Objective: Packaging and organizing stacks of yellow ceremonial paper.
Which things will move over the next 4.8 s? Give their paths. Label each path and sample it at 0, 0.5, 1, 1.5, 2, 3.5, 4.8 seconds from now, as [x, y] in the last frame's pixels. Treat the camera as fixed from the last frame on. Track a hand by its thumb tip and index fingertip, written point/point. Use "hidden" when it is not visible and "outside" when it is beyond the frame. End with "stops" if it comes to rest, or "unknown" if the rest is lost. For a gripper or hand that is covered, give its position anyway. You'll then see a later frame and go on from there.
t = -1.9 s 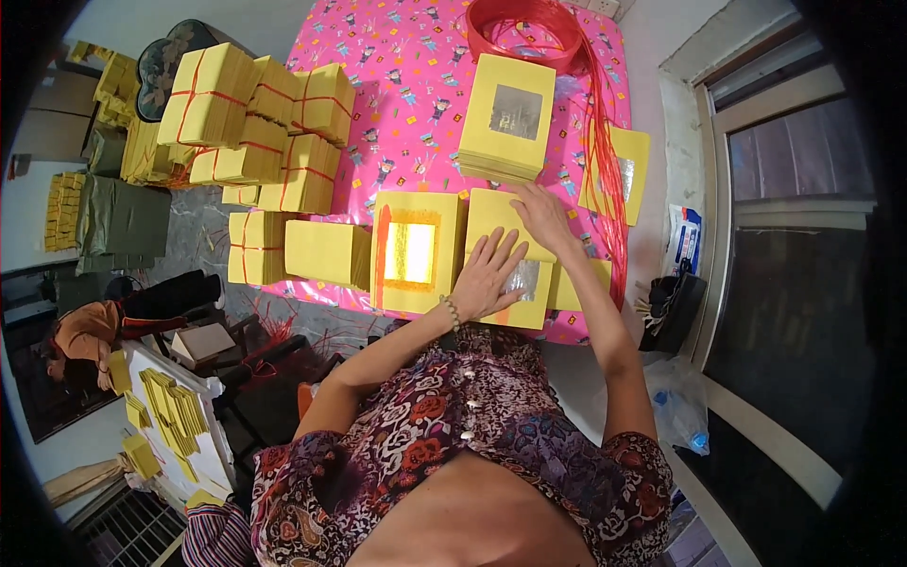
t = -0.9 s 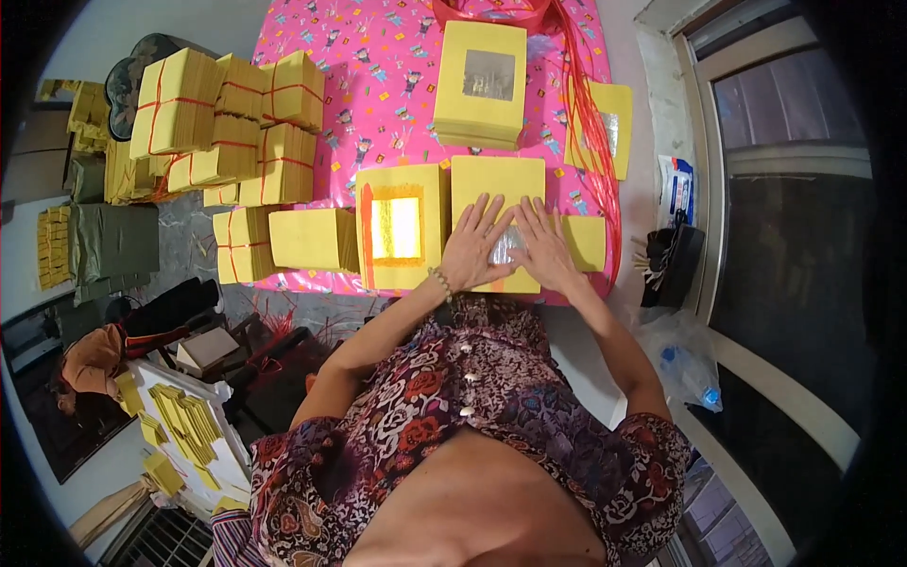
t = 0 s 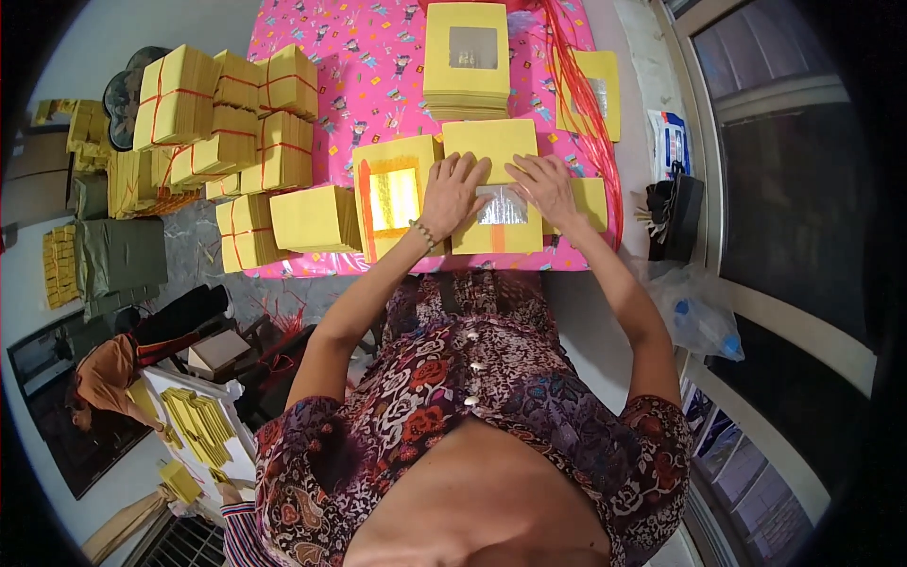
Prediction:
yellow joss paper with silver foil: [490, 150] [507, 145] [599, 194] [577, 204] stops
yellow joss paper with silver foil: hidden [501, 184] [501, 184] [501, 184] [501, 184] [489, 187] [492, 151]
left hand: [491, 196]/[486, 160] [477, 170]/[492, 137] [502, 224]/[513, 182] [497, 250]/[503, 205] [494, 251]/[503, 205] [484, 241]/[481, 235] [509, 220]/[510, 174]
right hand: [515, 186]/[511, 164] [511, 167]/[520, 159] [599, 216]/[601, 207] [571, 219]/[572, 215] [569, 218]/[572, 219] [524, 239]/[524, 236] [515, 131]/[525, 128]

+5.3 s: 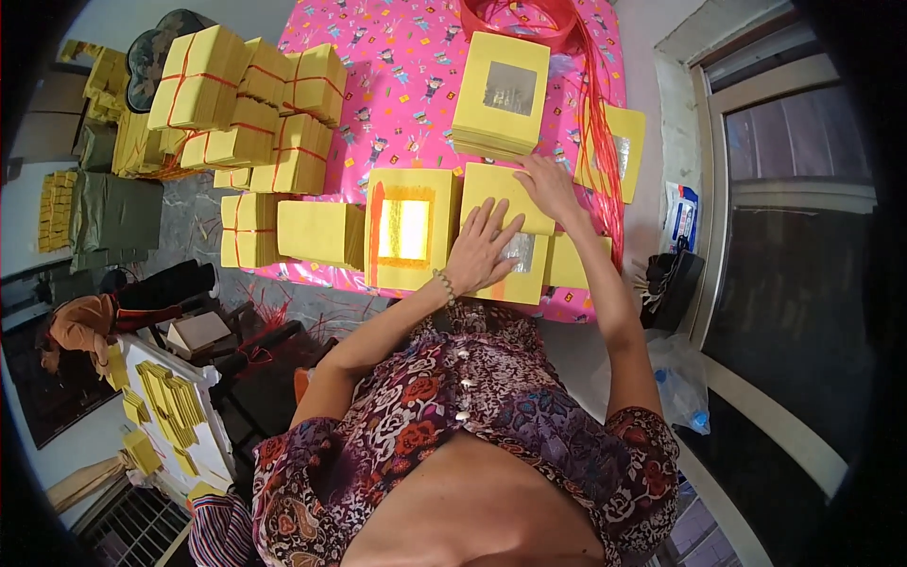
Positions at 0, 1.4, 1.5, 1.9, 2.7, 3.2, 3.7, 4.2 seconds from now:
yellow joss paper with silver foil: [509, 200] [515, 211] [515, 214] [513, 213] [515, 201] [594, 256] [575, 261] [573, 262]
right hand: [518, 177]/[520, 163] [518, 276]/[524, 233] [516, 280]/[525, 235] [512, 272]/[522, 229] [529, 225]/[535, 206] [583, 265]/[581, 257] [564, 266]/[566, 261] [561, 265]/[565, 263]

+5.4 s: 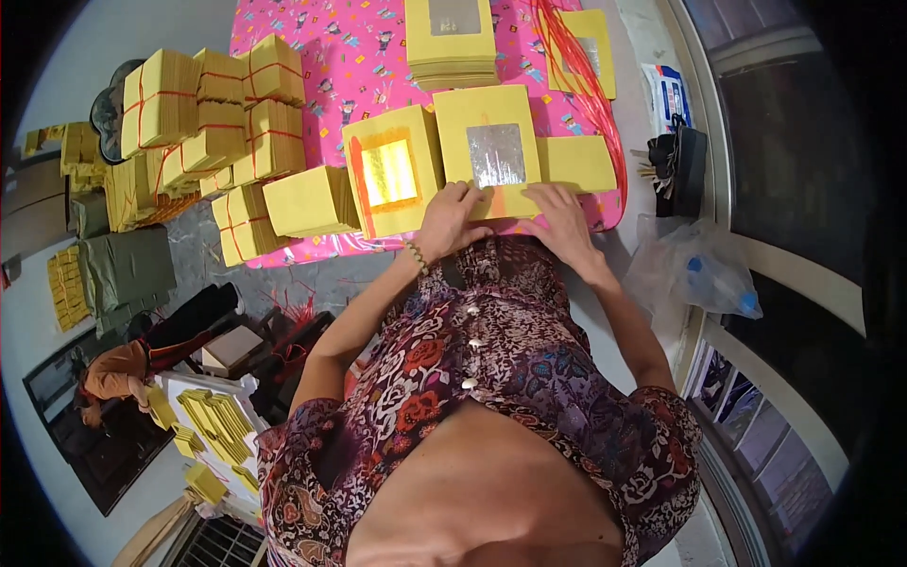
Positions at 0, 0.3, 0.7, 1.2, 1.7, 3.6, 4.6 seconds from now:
yellow joss paper with silver foil: [489, 150] [487, 152] [486, 153] [488, 152] [481, 128] [494, 122] [489, 119]
left hand: [486, 225]/[482, 195] [483, 222]/[481, 201] [486, 211]/[479, 207] [487, 210]/[480, 206] [495, 204]/[496, 173] [518, 195]/[507, 143] [496, 195]/[488, 141]
right hand: [528, 214]/[534, 190] [524, 217]/[522, 203] [524, 207]/[523, 204] [524, 205]/[526, 202] [523, 135]/[531, 133] [502, 122]/[500, 100] [506, 179]/[503, 144]

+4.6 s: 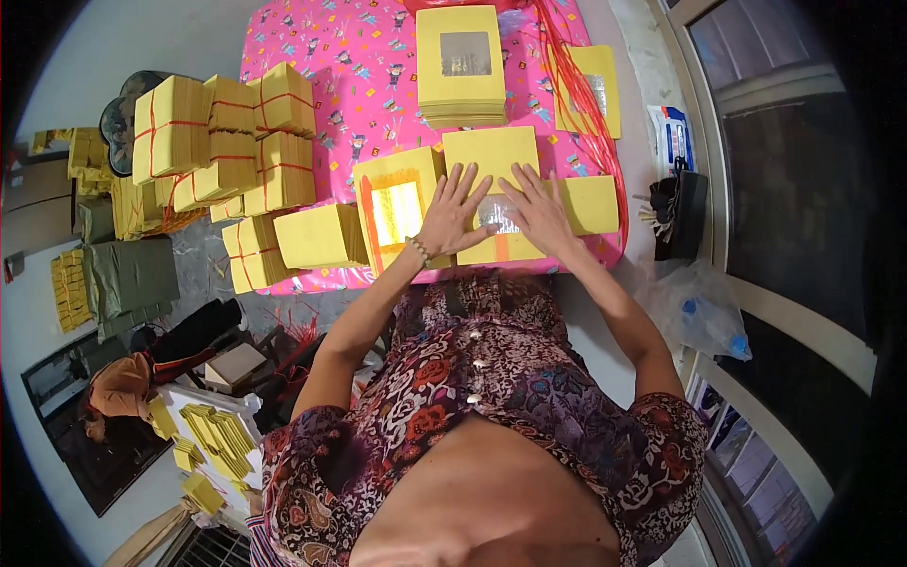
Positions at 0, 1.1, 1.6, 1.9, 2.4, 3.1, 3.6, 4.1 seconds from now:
yellow joss paper with silver foil: [490, 159] [577, 180] [574, 201] [571, 201] [571, 199] [578, 204] stops
left hand: [496, 228]/[489, 177] [517, 209]/[536, 169] [494, 238]/[507, 204] [496, 238]/[504, 206] [496, 254]/[498, 220] [489, 251]/[488, 233] stops
right hand: [506, 213]/[503, 180] [572, 188]/[568, 179] [577, 211]/[580, 204] [573, 208]/[577, 204] [574, 209]/[585, 225] [524, 248]/[524, 236] [524, 240]/[525, 236] [523, 239]/[525, 236]

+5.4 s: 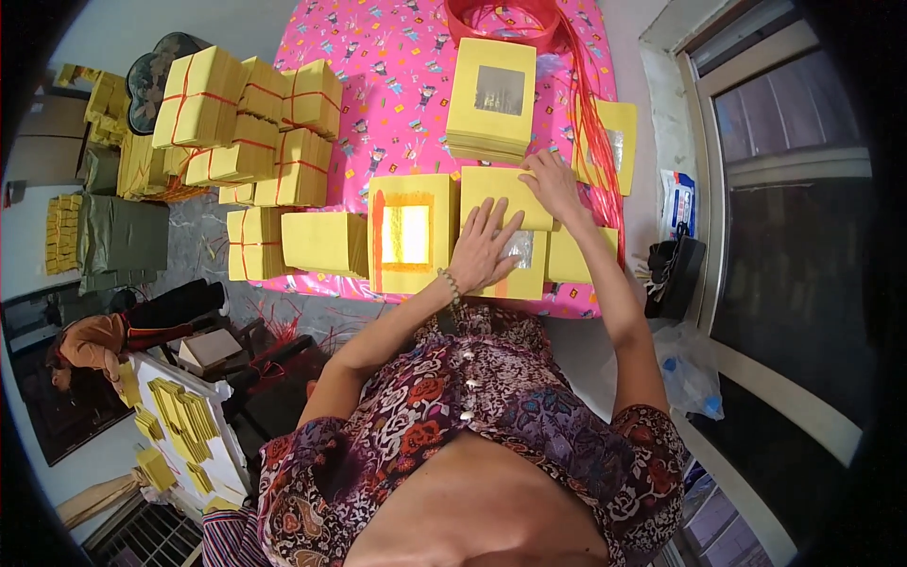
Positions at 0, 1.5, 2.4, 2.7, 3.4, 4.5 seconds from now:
yellow joss paper with silver foil: [507, 198] [514, 205] [511, 195] [521, 190] [583, 251] [574, 253]
left hand: [516, 260]/[521, 212] [521, 277]/[523, 224] [494, 228]/[505, 199] [492, 211]/[510, 182] [542, 277]/[565, 250] [517, 296]/[530, 258]
right hand: [523, 177]/[529, 167] [516, 270]/[529, 227] [519, 231]/[518, 210] [536, 212]/[560, 206] [587, 259]/[587, 256] [559, 269]/[587, 249]

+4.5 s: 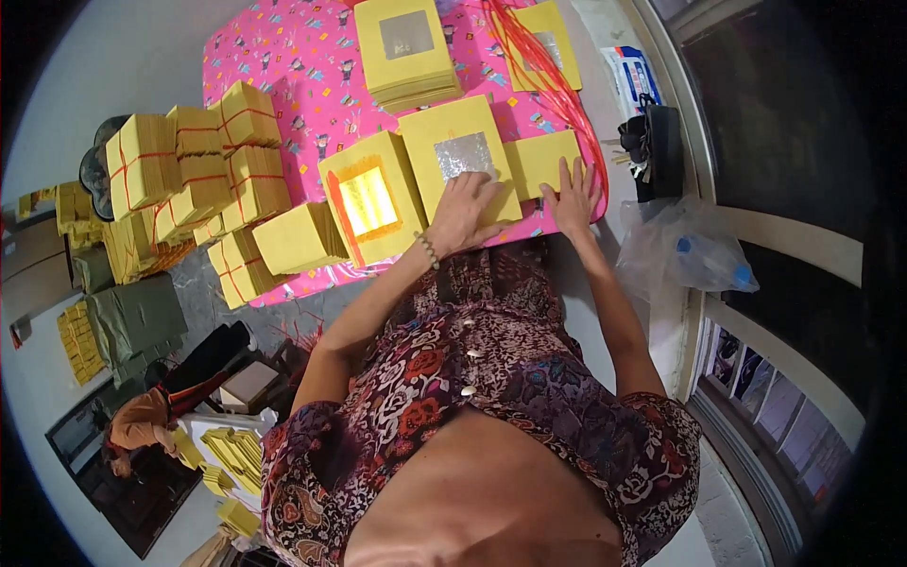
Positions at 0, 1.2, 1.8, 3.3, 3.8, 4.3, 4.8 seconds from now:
yellow joss paper with silver foil: [458, 160] [447, 171] [438, 137] [430, 126] [438, 127] [443, 128] [447, 133]
left hand: [504, 227]/[502, 184] [479, 216]/[473, 213] [481, 195]/[476, 154] [491, 191]/[480, 147] [496, 198]/[482, 147] [480, 207]/[470, 154] [462, 171]/[462, 138]
right hand: [542, 187]/[564, 158] [509, 209]/[511, 203] [483, 109]/[492, 106] [481, 147]/[471, 122] [493, 198]/[486, 155] unknown

